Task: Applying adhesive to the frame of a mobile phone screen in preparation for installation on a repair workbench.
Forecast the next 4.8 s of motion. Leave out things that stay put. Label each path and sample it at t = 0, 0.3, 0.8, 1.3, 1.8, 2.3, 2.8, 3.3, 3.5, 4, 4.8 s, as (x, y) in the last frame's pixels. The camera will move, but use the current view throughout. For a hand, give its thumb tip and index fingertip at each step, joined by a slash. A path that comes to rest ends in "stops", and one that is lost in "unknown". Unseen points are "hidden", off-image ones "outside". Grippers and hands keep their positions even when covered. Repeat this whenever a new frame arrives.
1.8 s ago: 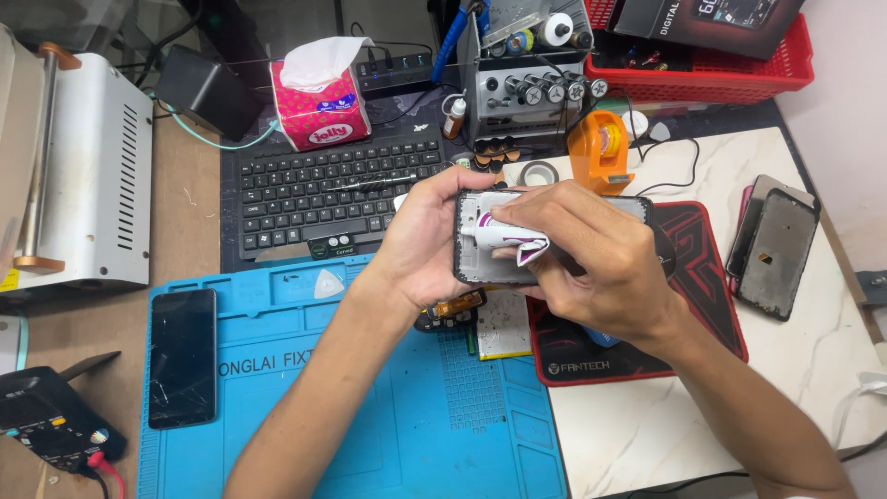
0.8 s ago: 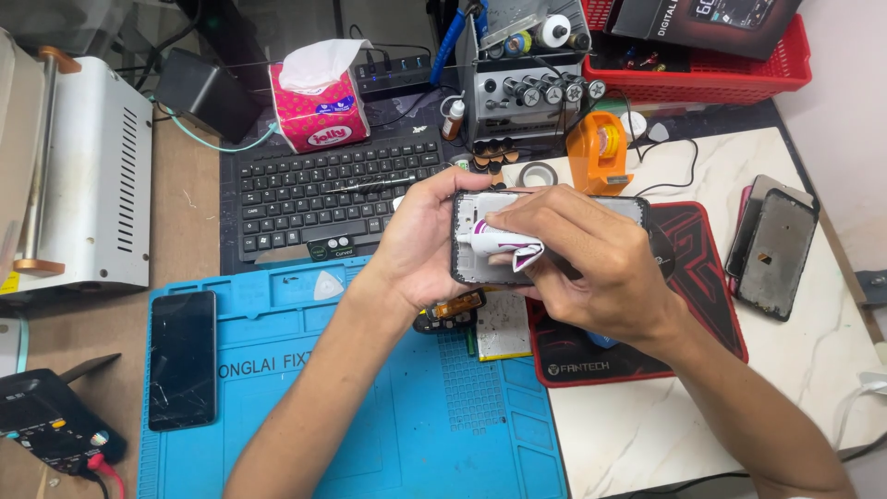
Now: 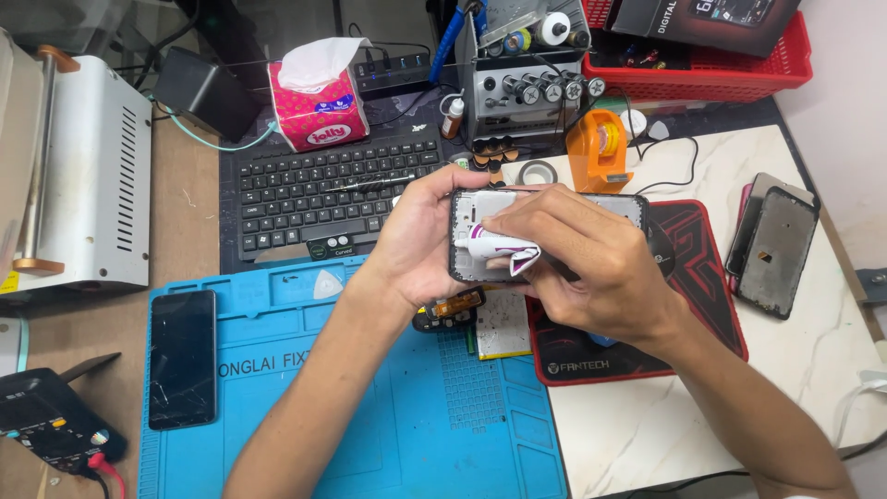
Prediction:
silver phone frame with black rim: (546, 236) (546, 236) (544, 235) (546, 235) (510, 197) (519, 229) (549, 252) (549, 254) (550, 255) (552, 255) (539, 249)
white and purple glue tube: (499, 247) (497, 249) (494, 257) (495, 260) (599, 165) (549, 233) (578, 248) (579, 252) (577, 254) (578, 257) (545, 297)
left hand: (488, 179)/(529, 188) (487, 180)/(530, 187) (485, 177)/(549, 184) (485, 178)/(540, 183) (462, 176)/(513, 149) (502, 162)/(538, 187) (530, 194)/(563, 199) (529, 198)/(559, 187) (531, 197)/(564, 188) (533, 197)/(565, 192) (527, 192)/(586, 208)
right hand: (536, 240)/(488, 228) (542, 244)/(489, 233) (541, 249)/(487, 240) (537, 251)/(483, 248) (577, 182)/(590, 140) (531, 239)/(544, 206) (561, 253)/(574, 224) (564, 252)/(576, 231) (562, 255)/(575, 234) (563, 260)/(575, 237) (548, 295)/(535, 276)

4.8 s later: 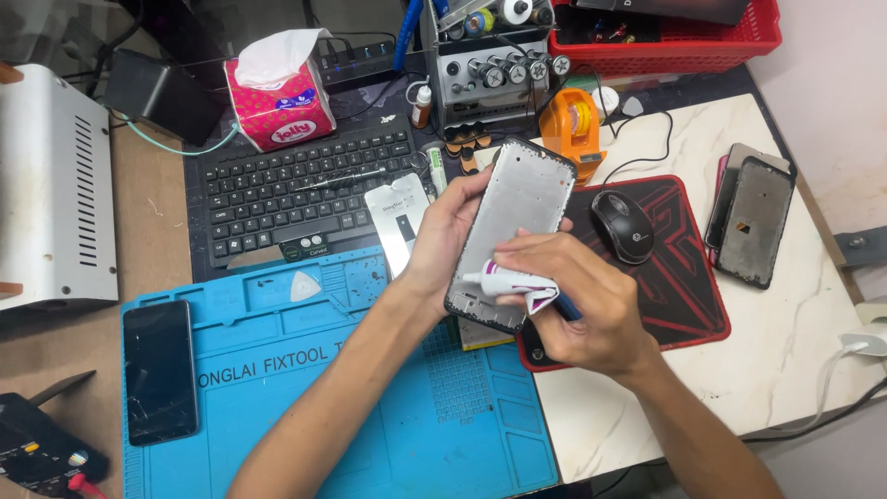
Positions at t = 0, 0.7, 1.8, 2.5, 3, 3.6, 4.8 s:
silver phone frame with black rim: (510, 234) (504, 229) (503, 229) (446, 188) stops
white and purple glue tube: (514, 283) (492, 296) (493, 294) (468, 199) (448, 244) (437, 254) (437, 249)
left hand: (493, 176)/(555, 189) (481, 168)/(549, 190) (481, 166)/(546, 185) (410, 126)/(469, 125) (418, 135)/(474, 141) (413, 134)/(489, 139) (412, 132)/(487, 137)
right hand: (518, 280)/(502, 262) (491, 299)/(484, 278) (487, 299)/(484, 277) (453, 229)/(451, 167) (440, 262)/(430, 223) (436, 264)/(422, 241) (431, 264)/(423, 234)

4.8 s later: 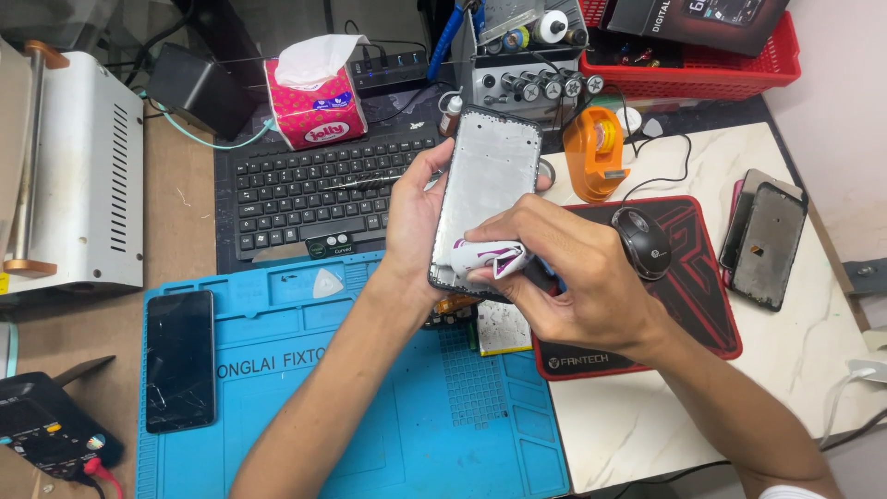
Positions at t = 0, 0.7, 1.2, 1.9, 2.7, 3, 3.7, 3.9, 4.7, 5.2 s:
silver phone frame with black rim: (485, 204) (487, 204) (488, 204) (487, 204) (487, 205) (487, 205) (488, 206) (488, 207) (499, 210) (502, 213)
white and purple glue tube: (484, 256) (493, 242) (491, 244) (486, 246) (488, 245) (487, 248) (486, 254) (486, 255) (516, 206) (516, 202)
right hand: (476, 270)/(471, 241) (483, 251)/(482, 226) (479, 254)/(480, 228) (499, 247)/(478, 230) (512, 244)/(480, 228) (508, 246)/(480, 230) (480, 268)/(473, 234) (480, 266)/(473, 236) (503, 217)/(509, 191) (504, 216)/(509, 187)

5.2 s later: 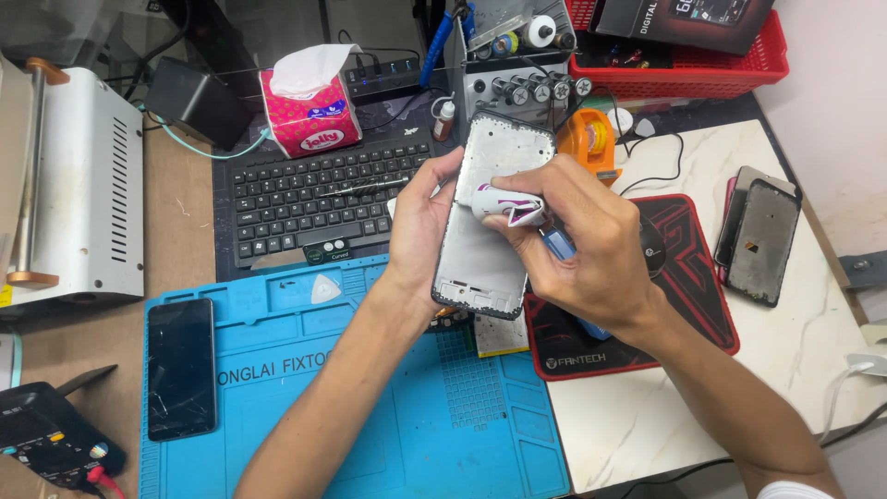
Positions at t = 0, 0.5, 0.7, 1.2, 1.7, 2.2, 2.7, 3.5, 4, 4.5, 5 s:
white and purple glue tube: (504, 204) (508, 202) (519, 182) (517, 187) (515, 192) (522, 198) (545, 178) (519, 220) (496, 247) stops
left hand: (462, 153)/(503, 161) (463, 153)/(508, 165) (469, 155)/(524, 167) (467, 155)/(519, 165) (469, 156)/(518, 163) (466, 154)/(513, 160) (467, 154)/(527, 163) (467, 155)/(510, 181) (468, 152)/(518, 163) (475, 153)/(527, 166) (475, 154)/(517, 172)
right hand: (493, 217)/(497, 189) (492, 216)/(498, 186) (498, 211)/(510, 164) (502, 211)/(496, 167) (498, 218)/(493, 164) (502, 218)/(532, 200) (523, 206)/(531, 170) (495, 236)/(517, 233) (478, 268)/(503, 254) stops

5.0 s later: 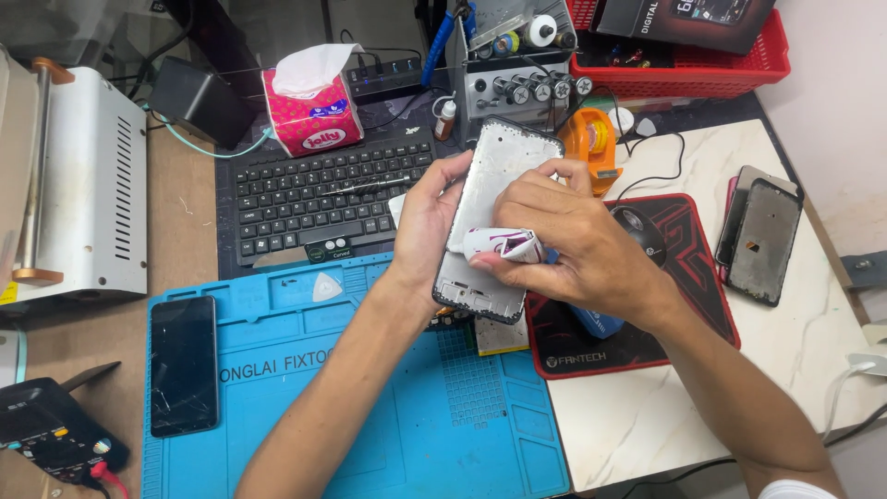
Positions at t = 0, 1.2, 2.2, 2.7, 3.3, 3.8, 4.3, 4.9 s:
white and purple glue tube: (498, 247) (528, 198) (517, 208) (515, 211) (513, 216) (525, 199) (500, 222) (497, 230)
left hand: (477, 153)/(518, 171) (477, 156)/(521, 178) (476, 158)/(515, 180) (475, 158)/(517, 178) (477, 158)/(519, 177) (469, 155)/(524, 166) (459, 149)/(510, 155) (460, 152)/(504, 163)
right hand: (477, 267)/(507, 252) (506, 205)/(541, 212) (493, 221)/(516, 213) (492, 224)/(525, 222) (491, 230)/(511, 223) (504, 221)/(498, 156) (483, 237)/(479, 206) (482, 242)/(478, 219)

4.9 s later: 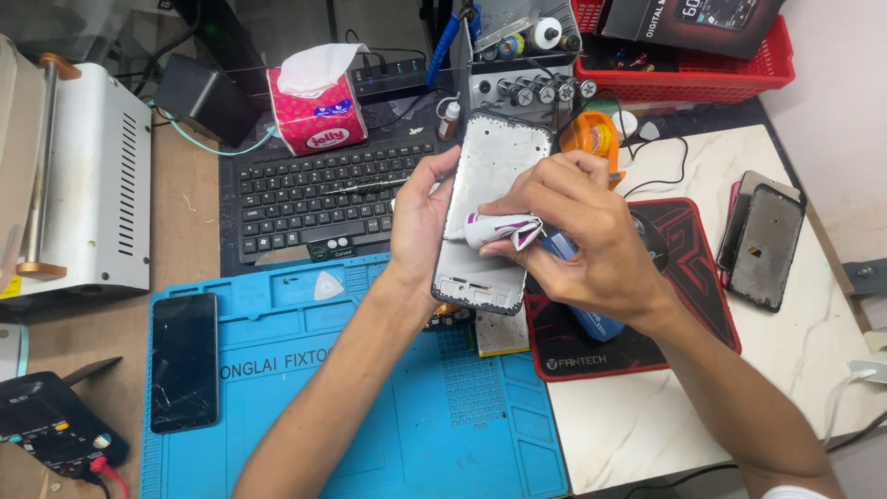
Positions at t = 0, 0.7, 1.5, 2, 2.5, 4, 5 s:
silver phone frame with black rim: (492, 213) (494, 210) (465, 226) (467, 231) (468, 230) (474, 232) (584, 221)
white and purple glue tube: (499, 230) (519, 193) (476, 243) (477, 238) (474, 241) (479, 247) (606, 230)
left hand: (463, 152)/(507, 164) (461, 152)/(520, 151) (422, 166)/(476, 166) (425, 170)/(484, 166) (422, 169)/(487, 173) (433, 169)/(493, 173) (570, 155)/(618, 184)
right hand: (484, 242)/(481, 219) (497, 211)/(507, 180) (466, 254)/(462, 221) (479, 239)/(465, 222) (471, 243)/(464, 224) (469, 260)/(470, 231) (590, 234)/(602, 214)

